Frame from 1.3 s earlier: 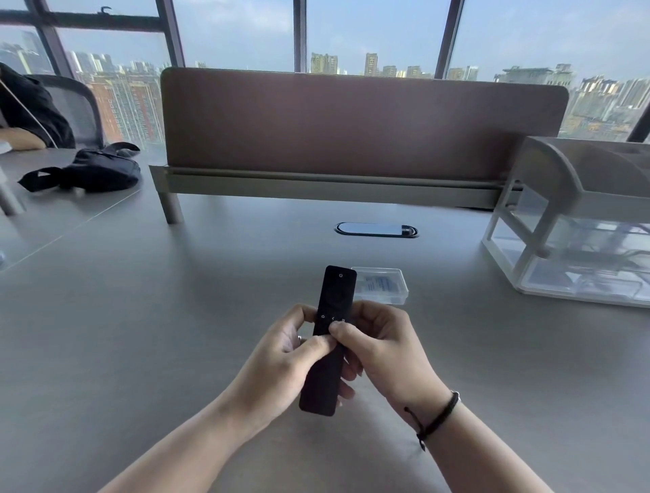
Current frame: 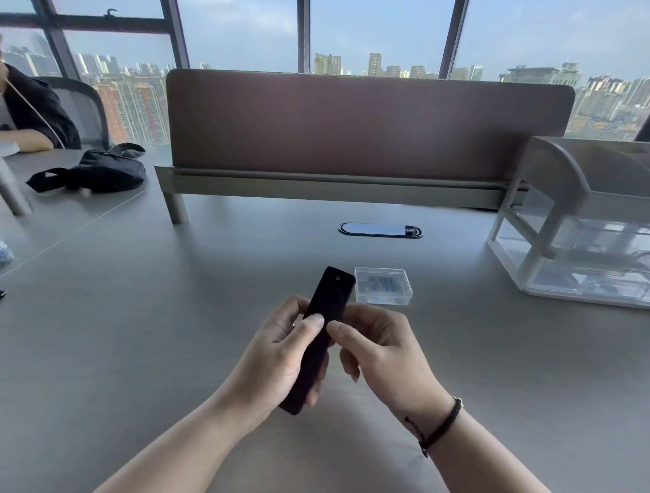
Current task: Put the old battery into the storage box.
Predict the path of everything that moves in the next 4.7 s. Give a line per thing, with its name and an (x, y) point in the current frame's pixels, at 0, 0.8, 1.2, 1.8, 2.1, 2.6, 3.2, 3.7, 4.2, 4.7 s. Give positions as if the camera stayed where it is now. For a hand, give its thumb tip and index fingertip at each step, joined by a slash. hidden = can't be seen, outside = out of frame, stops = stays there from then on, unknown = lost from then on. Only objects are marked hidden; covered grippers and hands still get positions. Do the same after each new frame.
black remote control: (318, 341) (330, 346) (330, 347) (269, 295) (240, 301) (238, 327) stops
small clear plastic storage box: (383, 286) (383, 286) (383, 286) (383, 286) (383, 286) (383, 286) (373, 295) (364, 312) (371, 301) (338, 318)
left hand: (319, 315)/(322, 329) (333, 334)/(337, 335) (332, 334)/(334, 341) (271, 283)/(277, 302) (245, 301)/(228, 289) (318, 320)/(287, 302) (324, 338)/(307, 344) (323, 339)/(318, 338) (333, 339)/(311, 344) (323, 304)/(329, 298)
right hand: (332, 324)/(321, 331) (347, 318)/(344, 339) (351, 309)/(353, 341) (349, 305)/(341, 318) (329, 331)/(332, 324) (355, 318)/(362, 309) (357, 326)/(371, 292) (355, 333)/(373, 309) (358, 307)/(378, 298) (330, 321)/(331, 303)

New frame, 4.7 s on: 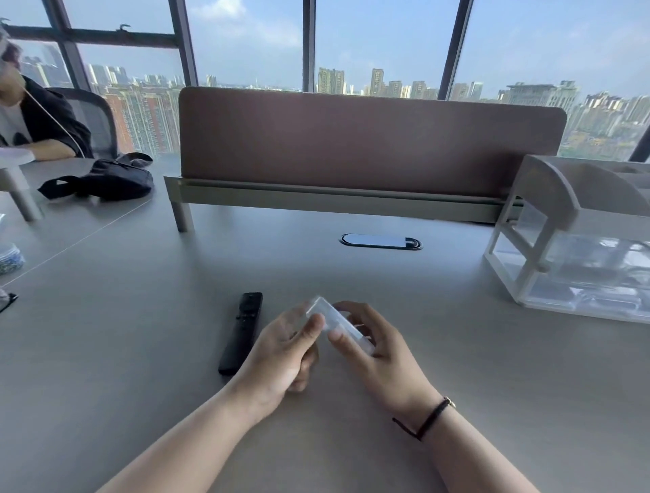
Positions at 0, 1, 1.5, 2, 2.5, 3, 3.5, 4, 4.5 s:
small clear plastic storage box: (338, 325) (361, 333) (356, 346) (342, 360) (356, 351) (350, 346) (349, 350) (349, 342) (354, 300)
pair of black and gold batteries: hidden (306, 353) (291, 324) (340, 394) (334, 374) (328, 353) (325, 355) (325, 348) (340, 300)
left hand: (325, 312)/(330, 306) (348, 362)/(352, 327) (330, 312)/(308, 327) (365, 368)/(332, 374) (325, 322)/(308, 303) (346, 373)/(333, 328) (349, 375)/(334, 355) (349, 376)/(338, 340) (304, 335)/(278, 313)
right hand: (331, 329)/(332, 311) (386, 288)/(365, 313) (372, 299)/(364, 327) (353, 308)/(350, 340) (371, 298)/(366, 331) (354, 345)/(347, 321) (346, 368)/(345, 342) (346, 357)/(343, 333) (366, 316)/(355, 288)

